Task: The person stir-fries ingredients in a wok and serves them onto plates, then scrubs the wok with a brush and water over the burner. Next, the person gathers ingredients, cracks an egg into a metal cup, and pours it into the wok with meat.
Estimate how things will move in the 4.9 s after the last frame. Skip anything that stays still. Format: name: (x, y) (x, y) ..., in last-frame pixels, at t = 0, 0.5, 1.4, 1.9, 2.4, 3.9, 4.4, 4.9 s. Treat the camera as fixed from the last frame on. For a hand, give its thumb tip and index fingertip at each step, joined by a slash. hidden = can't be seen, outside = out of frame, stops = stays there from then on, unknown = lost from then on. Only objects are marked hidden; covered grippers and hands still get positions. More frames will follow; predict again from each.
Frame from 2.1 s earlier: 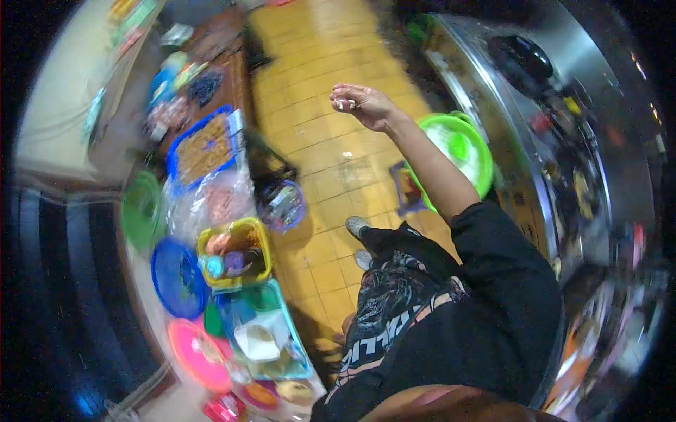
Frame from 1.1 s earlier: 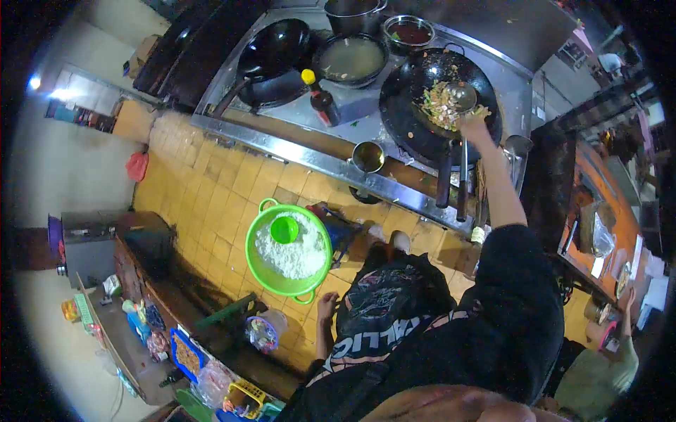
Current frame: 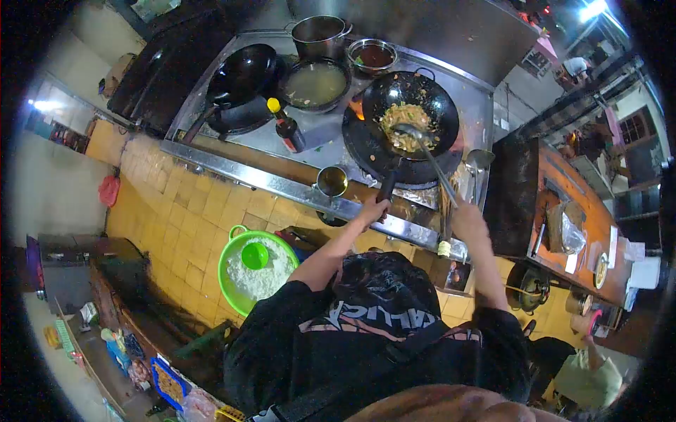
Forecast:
long steel ladle with dark grip: (434, 164) (450, 159) hidden hidden hidden hidden hidden (439, 154)
pinch of white ingredient pieces: hidden hidden hidden hidden hidden (187, 421) (167, 397) (376, 180)
left hand: (390, 199)/(387, 202) (338, 287)/(337, 288) (341, 403)/(344, 400) (326, 401)/(329, 399) (318, 408)/(321, 404) (324, 408)/(325, 406) (318, 397)/(320, 396) (284, 369)/(287, 369)
right hand: (452, 204)/(454, 191) (455, 191)/(458, 187) (182, 410)/(178, 411) (202, 411)/(202, 408) (202, 408)/(201, 405) outside (178, 402)/(172, 399) (367, 194)/(374, 176)

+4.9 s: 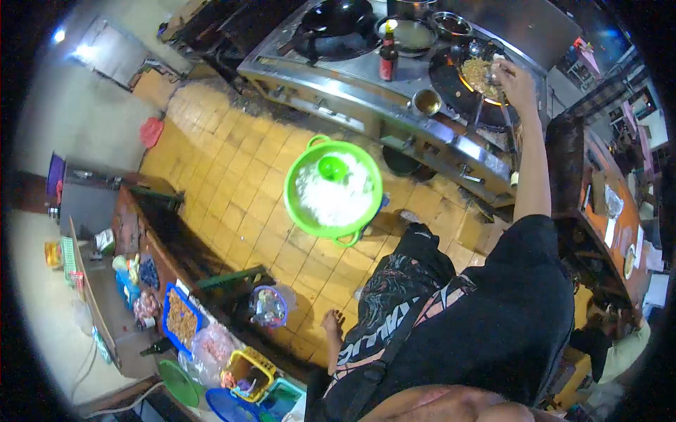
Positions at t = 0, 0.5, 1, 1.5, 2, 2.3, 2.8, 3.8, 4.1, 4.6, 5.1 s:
long steel ladle with dark grip: (506, 112) (506, 112) (506, 112) (506, 112) (502, 102) (510, 111) (503, 97) (518, 116) (509, 116) (520, 104) (515, 122)
left hand: (333, 306)/(335, 307) (365, 279)/(370, 282) (379, 263)/(385, 264) (399, 268)/(401, 271) (381, 256)/(381, 255) (381, 248)/(382, 251) (391, 239)/(391, 242) (469, 129)/(464, 130) (472, 126)/(465, 126) (471, 128)/(462, 130) (476, 124)/(467, 129)
right hand: (493, 66)/(493, 61) (494, 55)/(494, 52) (400, 25)/(402, 21) (400, 35)/(402, 36) (484, 92)/(488, 86) (513, 122)/(512, 125) (529, 110)/(530, 102) (547, 116)/(544, 115) (542, 119)/(540, 112) (542, 110)/(543, 105) (553, 120)/(550, 114)

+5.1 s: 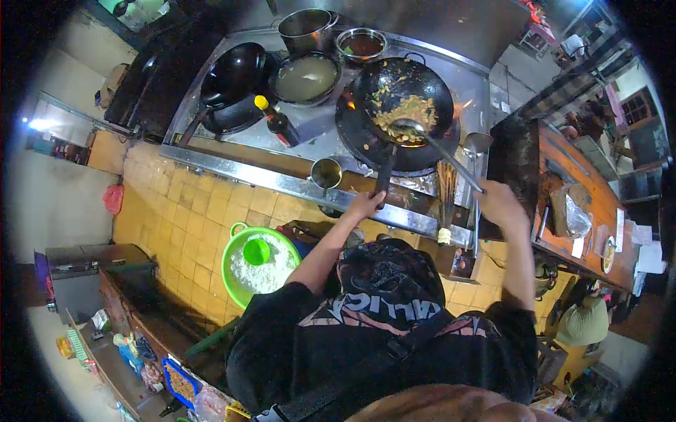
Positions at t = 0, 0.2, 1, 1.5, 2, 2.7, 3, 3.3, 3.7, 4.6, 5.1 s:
black wok with long handle and loop grip: (405, 102) (405, 103) (402, 115) (404, 116) (401, 103) (403, 101) (407, 104) stops
long steel ladle with dark grip: (446, 156) (419, 136) (432, 167) (442, 155) (424, 141) (453, 140) (425, 143) (410, 140) (417, 160) (432, 131) (478, 162)
left hand: (383, 193)/(377, 197) (396, 176)/(396, 184) (401, 186)/(399, 192) (405, 212)/(402, 219) (397, 182)/(395, 187) (394, 182)/(391, 186) (393, 182)/(391, 186) (398, 177)/(397, 181) (390, 183)/(384, 189) (400, 186)/(397, 189) (409, 183)/(405, 187)
right hand: (477, 187)/(475, 173) (435, 177)/(437, 167) (459, 221)/(464, 204) (469, 213)/(475, 197) (441, 182)/(448, 166) (451, 177)/(458, 169) (445, 193)/(449, 177) (422, 187)/(428, 171) (447, 214)/(452, 192) (443, 191)/(453, 175) (480, 240)/(489, 223)

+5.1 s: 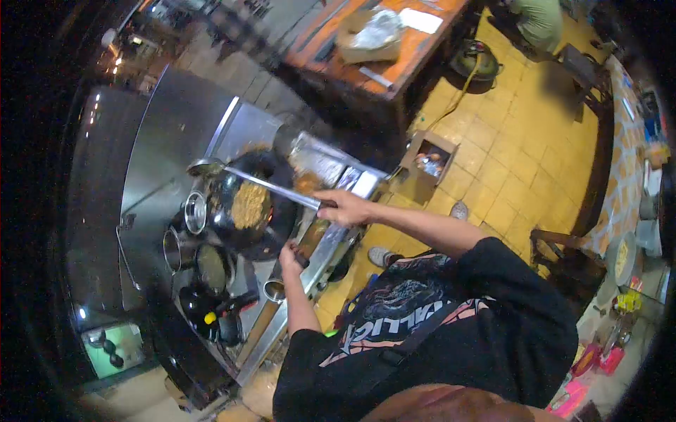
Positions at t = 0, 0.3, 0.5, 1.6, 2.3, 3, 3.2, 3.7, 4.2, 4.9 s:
black wok with long handle and loop grip: (249, 196) (271, 190) (299, 166) outside outside stops
long steel ladle with dark grip: (264, 185) (406, 84) (480, 41) outside outside outside outside outside outside outside
left hand: (291, 236)/(292, 240) (317, 230)/(317, 238) (378, 210)/(379, 215) (485, 6)/(479, 7) outside outside outside outside outside outside
right hand: (322, 211)/(312, 194) (483, 148)/(458, 126) (533, 103)/(512, 86) outside outside outside outside outside outside outside

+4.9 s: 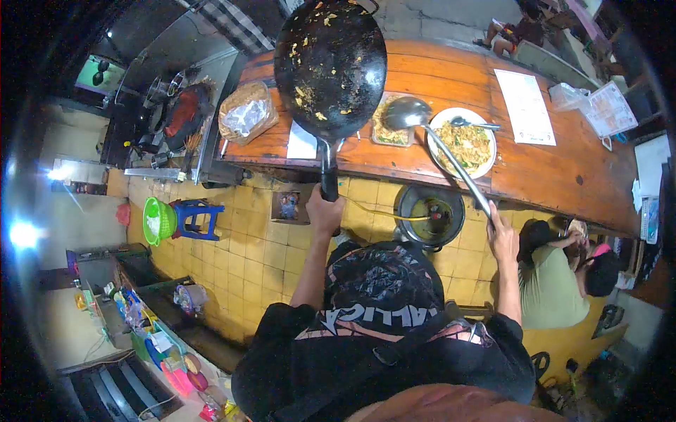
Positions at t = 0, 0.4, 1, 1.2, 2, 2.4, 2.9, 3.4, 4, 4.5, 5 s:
black wok with long handle and loop grip: (331, 68) (244, 105) (165, 199) (157, 205) (140, 169) (137, 147) (141, 133) (155, 122) stops
long steel ladle with dark grip: (448, 156) (386, 161) (297, 210) (287, 201) (168, 138) (117, 150) (124, 137) (115, 141) (131, 139) (121, 143) (115, 139)
left hand: (338, 194)/(329, 188) (288, 222)/(281, 218) (211, 281)/(205, 280) (202, 280)/(197, 278) (156, 216)/(155, 215) (146, 184)/(146, 185) (147, 167)/(148, 170) (161, 155)/(161, 159) stops
right hand: (491, 221)/(492, 199) (423, 236)/(433, 215) (350, 239)/(356, 229) (339, 224)/(344, 222) (209, 170)/(212, 167) (142, 167)/(146, 153) (144, 135)/(147, 131) (136, 133)/(136, 134) (154, 149)/(156, 143) (141, 141)/(143, 140) (138, 137)/(140, 138)

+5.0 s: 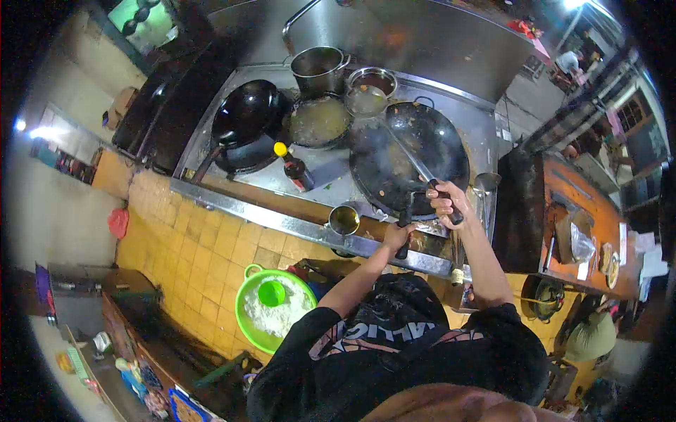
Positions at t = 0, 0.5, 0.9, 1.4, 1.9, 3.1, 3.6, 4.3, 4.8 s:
long steel ladle with dark grip: (405, 150) (420, 129) (344, 129) stops
bamboo wok brush: (457, 251) (457, 251) (457, 251) (459, 237) (455, 181) (448, 160) (435, 169) (424, 141) (435, 153)
left hand: (417, 221)/(412, 229) (416, 223)/(410, 230) (415, 222)/(411, 229) (415, 221)/(411, 227) (413, 221)/(408, 226) (406, 229)/(397, 232) (406, 231)/(395, 235) (406, 232)/(392, 229) (404, 231)/(391, 228)
right hand: (438, 181)/(432, 181) (422, 191)/(429, 169) (361, 164)/(362, 148) (447, 236)/(459, 219) (456, 209)/(469, 191) (442, 174)/(443, 172) (429, 174)/(431, 171) (428, 162)/(429, 161) (443, 172)/(443, 170)

